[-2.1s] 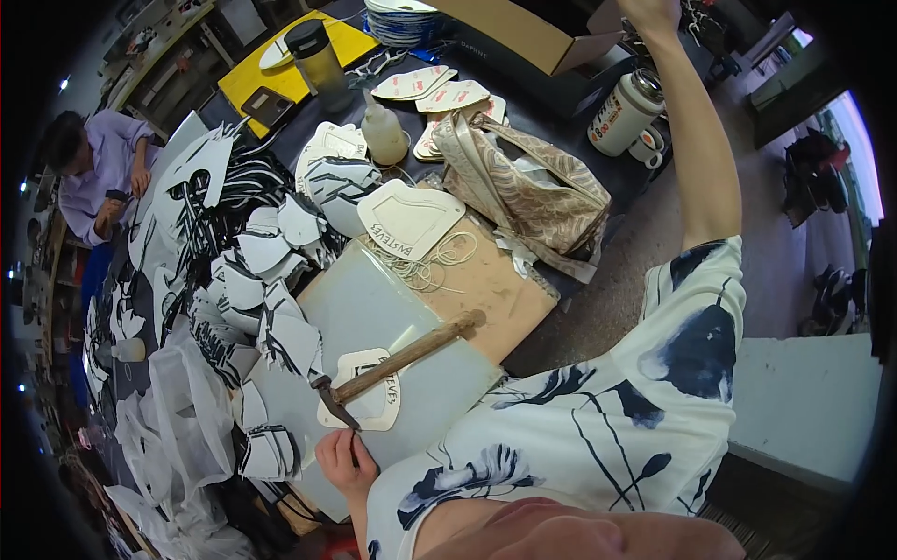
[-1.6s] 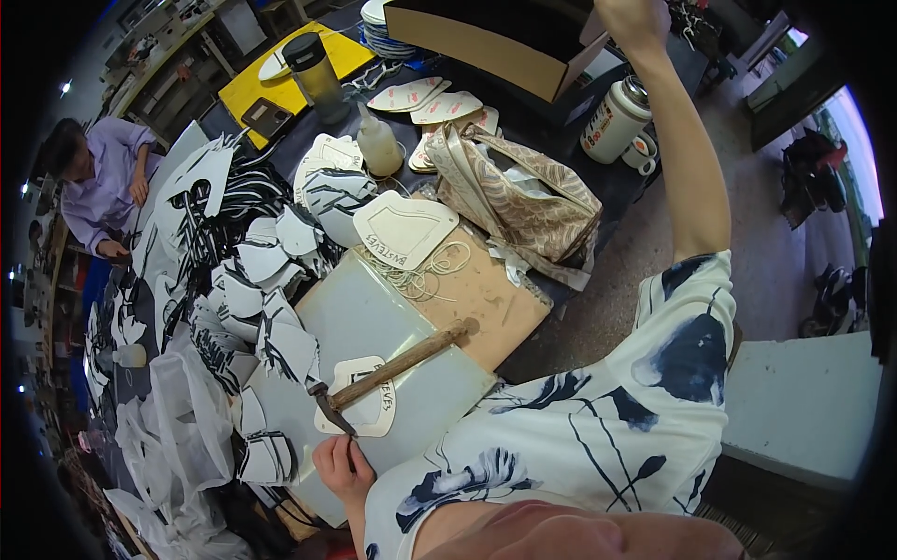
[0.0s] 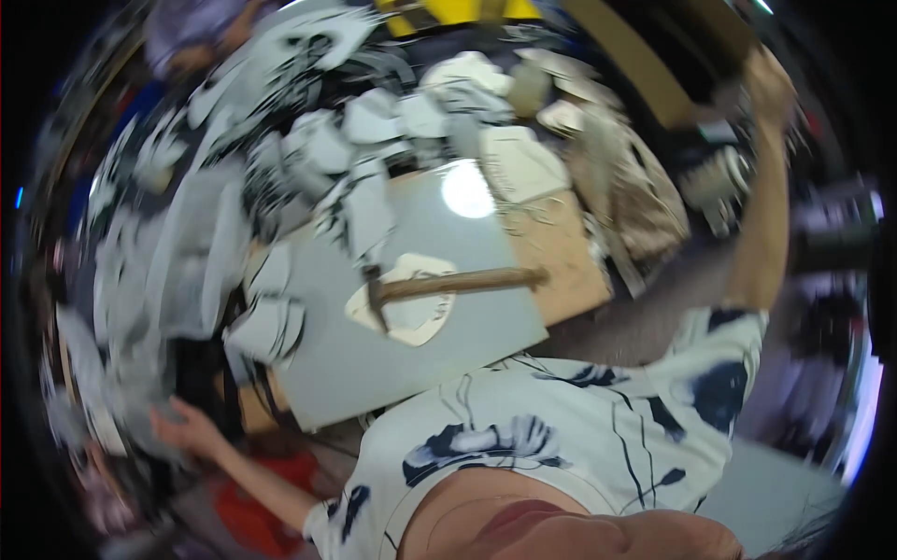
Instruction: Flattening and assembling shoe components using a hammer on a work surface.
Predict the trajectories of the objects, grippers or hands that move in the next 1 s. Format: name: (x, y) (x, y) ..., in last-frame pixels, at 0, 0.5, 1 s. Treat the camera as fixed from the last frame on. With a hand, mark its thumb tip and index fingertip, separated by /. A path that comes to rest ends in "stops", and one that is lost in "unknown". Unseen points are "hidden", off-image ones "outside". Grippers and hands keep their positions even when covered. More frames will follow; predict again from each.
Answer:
cardboard shoe box with lid: (666, 56) (683, 87) (692, 83)
left hand: (169, 398)/(150, 408) (628, 33)/(666, 16) (649, 95)/(674, 85)
right hand: (735, 39)/(738, 39) (777, 65)/(772, 66) (786, 61)/(785, 65)

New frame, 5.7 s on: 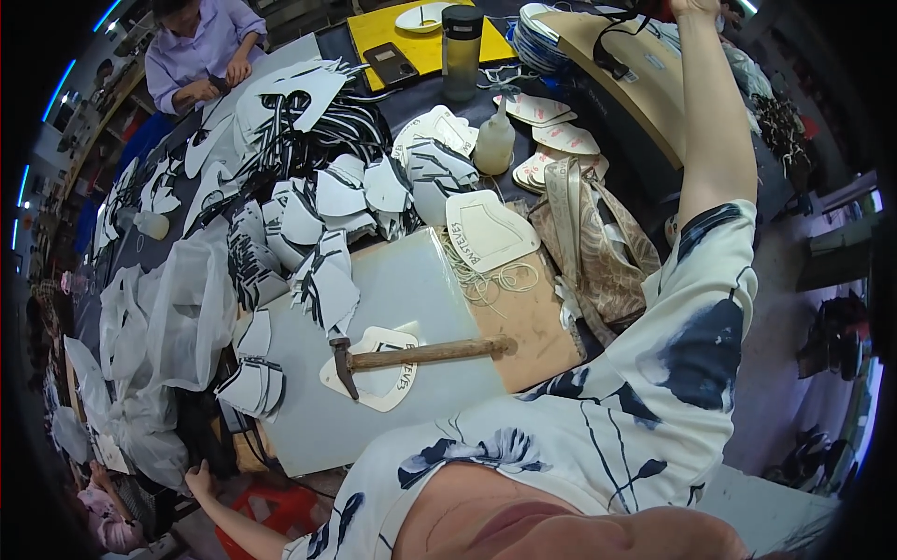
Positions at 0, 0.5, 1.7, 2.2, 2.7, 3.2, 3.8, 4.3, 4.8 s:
black device with straps: (638, 17) (617, 12) (677, 7) (681, 18) (717, 58) (669, 64) (683, 76) stops
left hand: (202, 457)/(201, 463) (204, 459)/(204, 464) (177, 462)/(170, 467) (187, 465)/(186, 471) (199, 464)/(198, 469) (203, 464)/(201, 467) (208, 452)/(207, 462) (216, 450)/(214, 455) (216, 458)/(208, 456)

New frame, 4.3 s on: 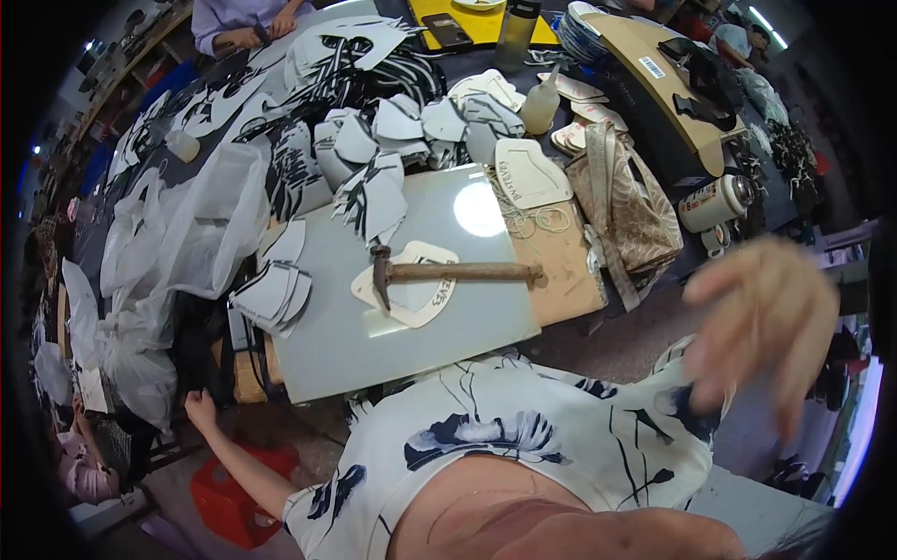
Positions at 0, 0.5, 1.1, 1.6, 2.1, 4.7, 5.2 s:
wooden-handled hammer: (437, 272) (437, 272) (437, 272) (437, 272) (437, 272) (466, 245) (434, 266)
left hand: (204, 387)/(200, 393) (204, 391)/(196, 388) (199, 400)/(184, 392) (146, 366)/(144, 365) (213, 381)/(207, 390) (246, 365)/(255, 338) (383, 311)/(380, 291)
right hand: (750, 409)/(717, 357) (505, 373)/(453, 290) (493, 320)/(449, 270) (499, 313)/(464, 259) (489, 298)/(459, 253) (470, 264)/(487, 268) (443, 278)/(464, 273)

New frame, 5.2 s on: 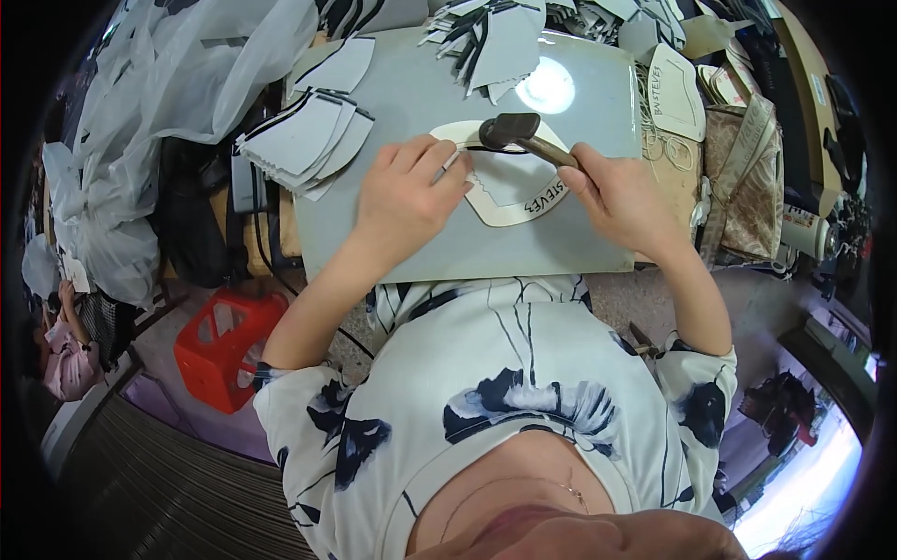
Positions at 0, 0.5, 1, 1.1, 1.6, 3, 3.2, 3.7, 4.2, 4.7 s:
wooden-handled hammer: (549, 151) (505, 151) (575, 137) (573, 133) (565, 134) (563, 133) (572, 132) (604, 135) (600, 160) (597, 155)
cream lettered template: (505, 176) (486, 174) (501, 172) (499, 172) (492, 171) (490, 169) (507, 176) (499, 166) stops
grey shoe piece with black edge: (506, 176) (486, 177) (509, 174) (506, 174) (499, 174) (500, 168) (475, 145) (294, 131) stops
grey shoe piece with black edge: (507, 45) (507, 45) (507, 45) (507, 45) (507, 45) (507, 45) (507, 45) (507, 45) (502, 37) (499, 85)
left hand: (459, 186)/(463, 161) (459, 190)/(447, 168) (465, 169)/(470, 147) (443, 156)/(446, 134) (446, 145)/(435, 146) (476, 159)/(468, 148) (439, 130)/(434, 136) (251, 123)/(219, 119) (506, 70)/(475, 47) (473, 87)/(474, 82)
right hand: (559, 172)/(581, 173) (531, 174)/(558, 170) (561, 137)/(558, 161) (560, 139)/(556, 162) (552, 143)/(547, 161) (548, 137)/(547, 158) (555, 139)/(552, 157) (589, 147)/(578, 160) (588, 176)/(600, 197) (588, 175)/(600, 194)

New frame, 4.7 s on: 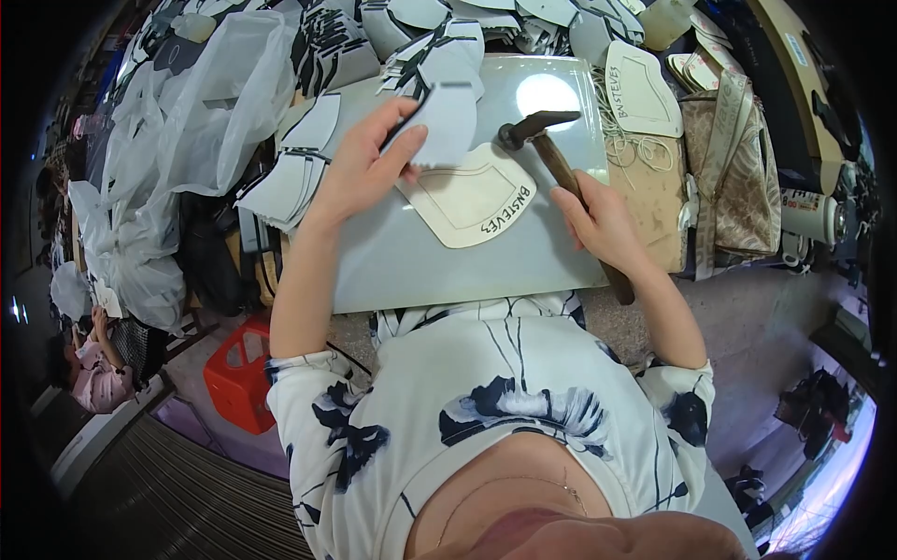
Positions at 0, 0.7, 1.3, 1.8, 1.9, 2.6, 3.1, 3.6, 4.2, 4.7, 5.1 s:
wooden-handled hammer: (561, 171) (531, 144) (512, 151) (525, 140) (523, 142) (523, 144) (517, 143) (516, 144) (515, 145) (546, 195) (551, 193)
grey shoe piece with black edge: (442, 123) (470, 188) (465, 203) (454, 188) (461, 204) (468, 201) stops
left hand: (421, 129)/(425, 122) (459, 189)/(453, 164) (459, 191)/(451, 175) (453, 179)/(448, 169) (457, 186)/(454, 174) (466, 192)/(463, 178) (467, 192)/(460, 180) (469, 198)/(460, 177) (467, 205)/(434, 175) (466, 207)/(441, 180) (461, 195)/(462, 184)
right hand: (553, 193)/(572, 209) (519, 174)/(540, 166) (509, 179)/(526, 168) (519, 172)/(531, 169) (518, 172)/(531, 170) (518, 173)/(531, 170) (499, 192)/(533, 166) (500, 192)/(533, 167) (504, 189)/(537, 170) (562, 212)/(583, 205) (558, 213)/(579, 203)

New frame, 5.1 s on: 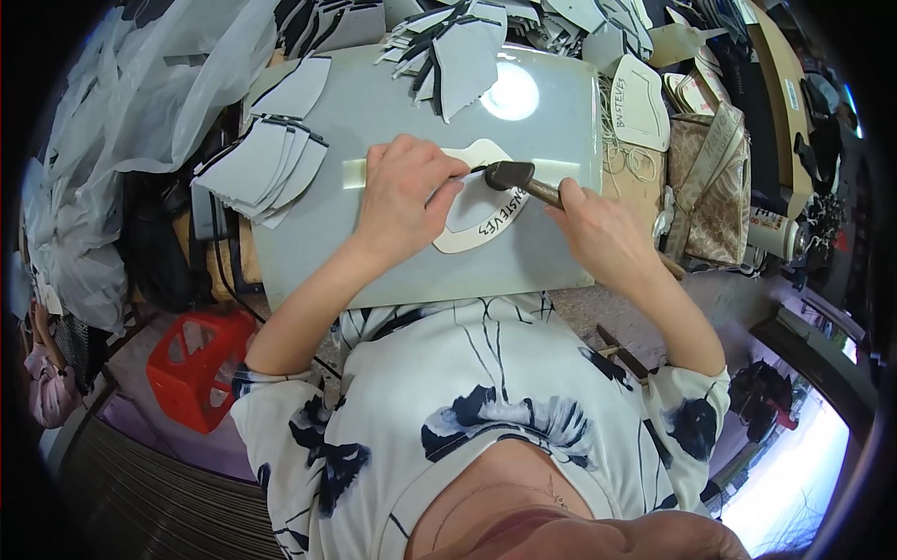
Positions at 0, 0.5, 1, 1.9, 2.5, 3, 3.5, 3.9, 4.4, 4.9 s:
wooden-handled hammer: (547, 193) (552, 202) (563, 200) (543, 195) (541, 189) (538, 191) (544, 192) (529, 204) (537, 201) (521, 202)
left hand: (455, 185)/(459, 174) (449, 200)/(472, 183) (453, 200)/(469, 183) (458, 199)/(476, 182) (462, 201)/(474, 182) (450, 205)/(462, 185) (423, 212)/(445, 188) stops
right hand: (552, 214)/(574, 206) (552, 219)/(576, 215) (557, 215)/(583, 213) (545, 214)/(571, 214) (546, 204)/(571, 204) (543, 209)/(568, 206) (541, 212)/(567, 204) (531, 221)/(556, 213) stops

